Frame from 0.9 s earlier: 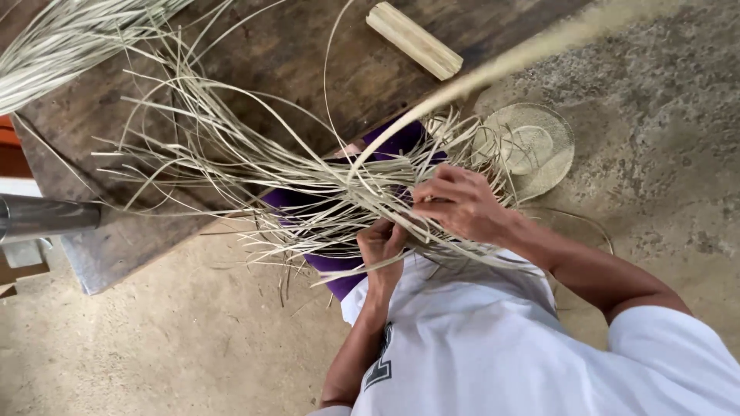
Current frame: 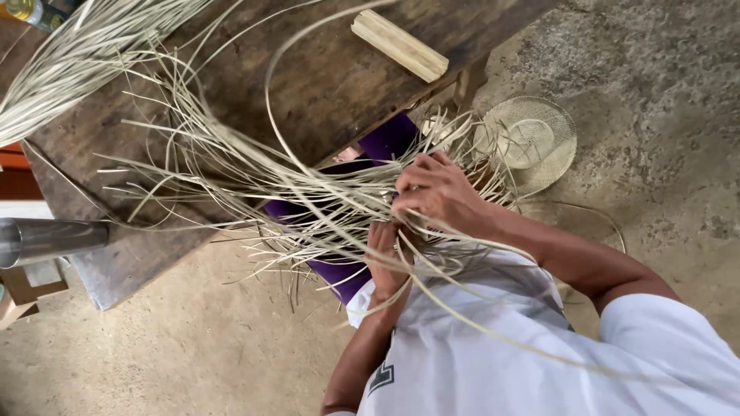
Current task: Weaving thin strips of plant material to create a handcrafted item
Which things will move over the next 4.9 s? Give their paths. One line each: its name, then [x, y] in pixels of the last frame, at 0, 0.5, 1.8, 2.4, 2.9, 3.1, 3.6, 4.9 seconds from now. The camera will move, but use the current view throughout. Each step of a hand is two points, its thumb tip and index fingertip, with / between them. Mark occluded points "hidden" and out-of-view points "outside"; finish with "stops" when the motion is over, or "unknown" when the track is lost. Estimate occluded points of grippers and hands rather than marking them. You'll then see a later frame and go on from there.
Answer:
partly woven straw piece with long loose strands: [407, 222] [406, 219] [399, 226] [409, 228] [401, 229] [402, 213] [413, 210] [402, 205]
left hand: [401, 224]/[404, 221] [400, 221]/[399, 240] [389, 220]/[388, 222] [407, 224]/[393, 215] [385, 233]/[376, 231] [383, 225]/[375, 220] [411, 230]/[396, 212] [228, 159]/[235, 168]
right hand: [393, 213]/[398, 210] [420, 225]/[418, 226] [411, 212]/[410, 211] [394, 210]/[393, 215] [396, 214]/[407, 229] [416, 241]/[421, 247] [417, 248]/[382, 250] [546, 261]/[546, 259]

